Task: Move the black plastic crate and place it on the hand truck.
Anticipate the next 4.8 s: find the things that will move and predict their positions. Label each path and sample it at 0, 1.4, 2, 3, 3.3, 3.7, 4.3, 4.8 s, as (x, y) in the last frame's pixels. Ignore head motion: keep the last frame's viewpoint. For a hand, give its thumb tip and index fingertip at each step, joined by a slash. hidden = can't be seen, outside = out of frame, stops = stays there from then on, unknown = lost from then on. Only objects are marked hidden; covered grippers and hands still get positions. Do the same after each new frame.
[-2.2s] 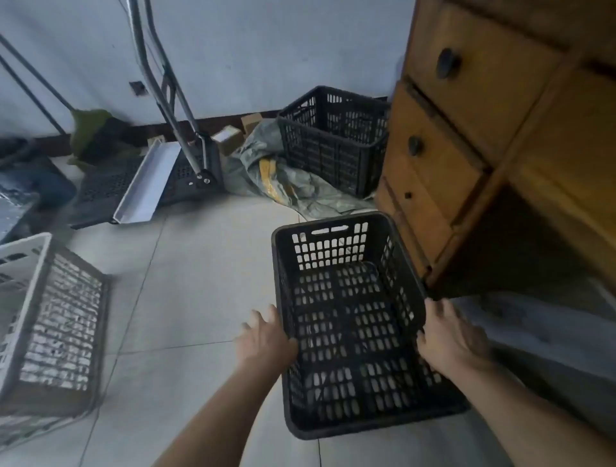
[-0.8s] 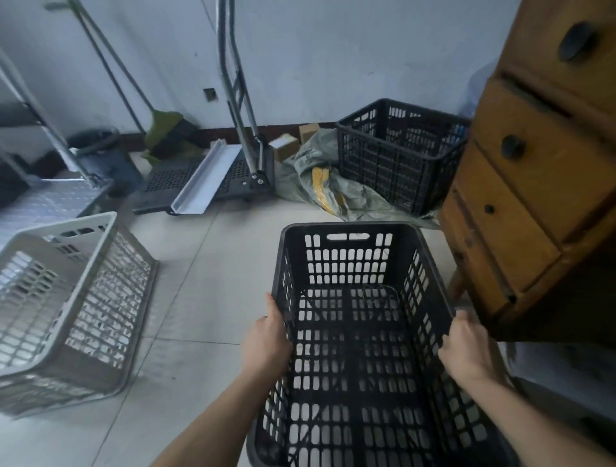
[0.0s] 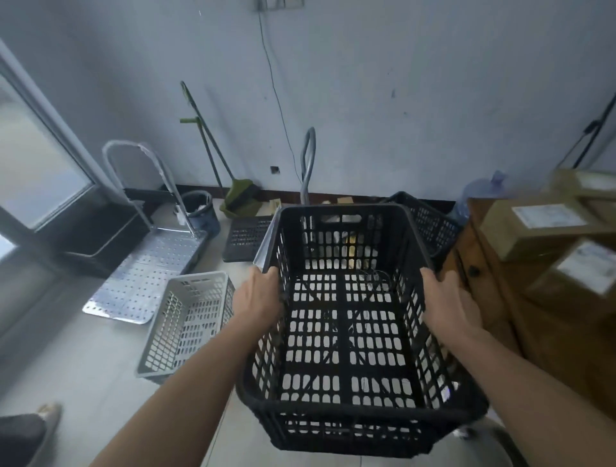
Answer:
black plastic crate: (348, 327) (232, 248) (90, 219) (74, 180) (71, 172) (50, 173) (14, 176) outside
left hand: (275, 295)/(271, 283) (133, 227)/(131, 218) (6, 195)/(21, 197) outside/(5, 160) (1, 150)/(7, 154) outside/(8, 159) outside outside
right hand: (433, 307)/(427, 274) (311, 204)/(307, 210) (153, 186)/(151, 181) (138, 142)/(132, 147) (136, 141)/(128, 142) (104, 148)/(100, 150) (61, 151)/(67, 148) (45, 136)/(51, 124)

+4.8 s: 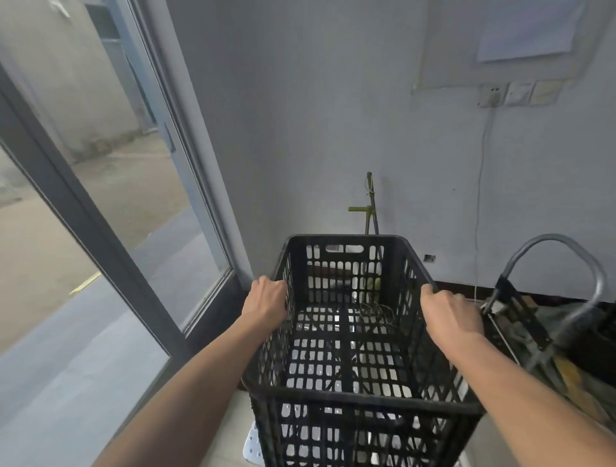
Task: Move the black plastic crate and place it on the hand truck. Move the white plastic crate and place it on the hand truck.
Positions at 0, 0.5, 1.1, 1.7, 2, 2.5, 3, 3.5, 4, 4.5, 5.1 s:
black plastic crate: (353, 351) (317, 334) (316, 333) (324, 351) (320, 359) (315, 373) (310, 383) (314, 390) (314, 391) (312, 386) (309, 380)
left hand: (272, 302)/(279, 298) (229, 304)/(233, 283) (235, 296)/(236, 285) (259, 314)/(259, 306) (261, 323)/(259, 315) (266, 334)/(264, 329) (268, 345)/(269, 340) (272, 350)/(273, 347) (271, 356)/(271, 352) (275, 357)/(276, 347) (255, 303)/(252, 302)
right hand: (443, 313)/(436, 290) (364, 310)/(376, 292) (355, 307)/(373, 292) (366, 326)/(377, 323) (357, 329)/(369, 329) (349, 350)/(359, 351) (343, 370)/(352, 369) (344, 378)/(352, 375) (339, 375)/(349, 378) (331, 370)/(339, 354) (347, 294)/(352, 292)

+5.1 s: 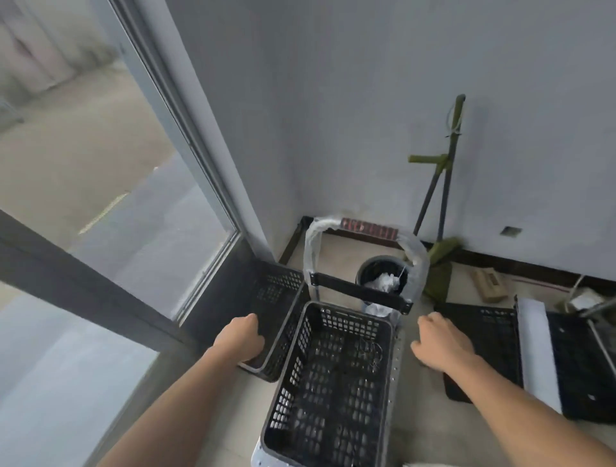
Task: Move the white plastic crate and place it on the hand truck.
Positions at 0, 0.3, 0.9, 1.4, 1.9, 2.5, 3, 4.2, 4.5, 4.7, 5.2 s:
left hand: (256, 336)/(251, 330) (249, 321)/(242, 316) (154, 440)/(155, 422) outside outside unknown
right hand: (414, 338)/(422, 329) (430, 332)/(439, 317) outside outside unknown

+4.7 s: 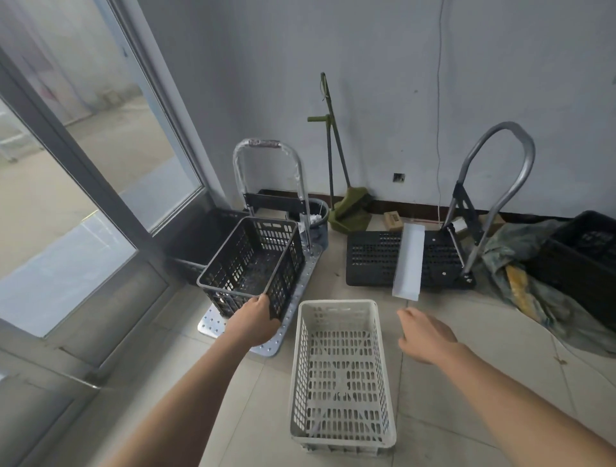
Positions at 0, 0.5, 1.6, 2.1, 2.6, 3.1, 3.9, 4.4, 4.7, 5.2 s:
white plastic crate: (342, 376) (342, 376) (341, 385) (340, 388) (340, 389) (339, 389) (340, 389) (341, 380) (332, 345) (298, 287)
left hand: (272, 317)/(266, 308) (289, 364)/(281, 351) (291, 402)/(289, 395) (289, 398)/(290, 384) (289, 400)/(289, 384) (292, 399)/(292, 384) (292, 393)/(293, 382) (290, 382)/(290, 374) (265, 344)/(270, 337) (143, 268)/(155, 242)
right hand: (405, 332)/(404, 323) (375, 364)/(378, 350) (372, 377)/(374, 359) (378, 376)/(373, 363) (379, 376)/(378, 360) (376, 375)/(373, 365) (380, 379)/(374, 373) (379, 365)/(376, 360) (380, 325)/(377, 318) (383, 225)/(378, 211)

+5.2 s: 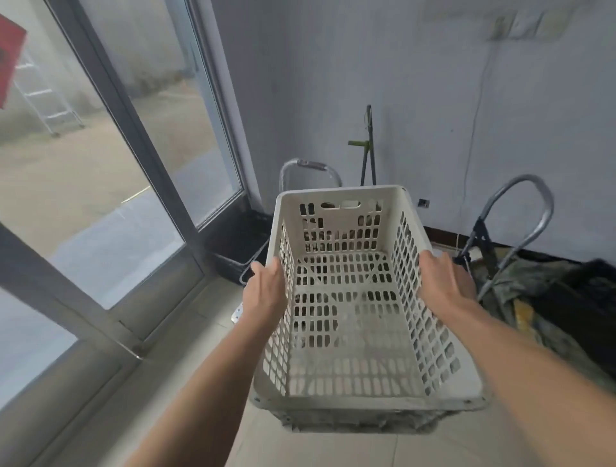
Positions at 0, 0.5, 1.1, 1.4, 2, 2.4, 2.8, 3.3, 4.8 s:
white plastic crate: (356, 308) (315, 317) (310, 278) (319, 250) (295, 228) (271, 212) (272, 207) (281, 201) (279, 233)
left hand: (266, 287)/(271, 269) (209, 290)/(220, 270) (219, 235)/(229, 222) (237, 208)/(246, 195) (225, 188)/(237, 181) (213, 175)/(223, 170) (222, 171)/(230, 166) (231, 166)/(240, 163) (239, 211)/(248, 211)
right hand: (435, 280)/(432, 269) (411, 297)/(405, 285) (385, 245)/(384, 235) (387, 228)/(388, 218) (358, 206)/(355, 201) (322, 192)/(322, 187) (318, 186)/(320, 182) (321, 187)/(322, 183) (301, 225)/(303, 218)

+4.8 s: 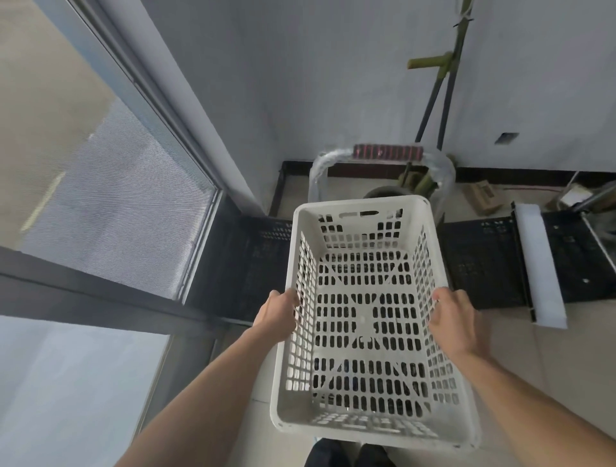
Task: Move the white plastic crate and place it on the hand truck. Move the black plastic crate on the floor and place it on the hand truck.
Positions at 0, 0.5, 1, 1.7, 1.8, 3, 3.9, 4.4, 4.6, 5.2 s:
white plastic crate: (369, 323) (369, 320) (367, 318) (370, 320) (370, 319) (374, 336) stops
left hand: (280, 314)/(295, 302) (285, 310)/(301, 302) (289, 306)/(301, 301) (291, 309)/(292, 299) (299, 315)/(298, 304) (259, 380)/(251, 356) outside outside outside unknown
right hand: (435, 321)/(433, 303) (431, 324)/(432, 309) (433, 323)/(435, 309) (424, 304)/(439, 284) (430, 309)/(444, 288) (510, 380)/(513, 331) outside outside unknown

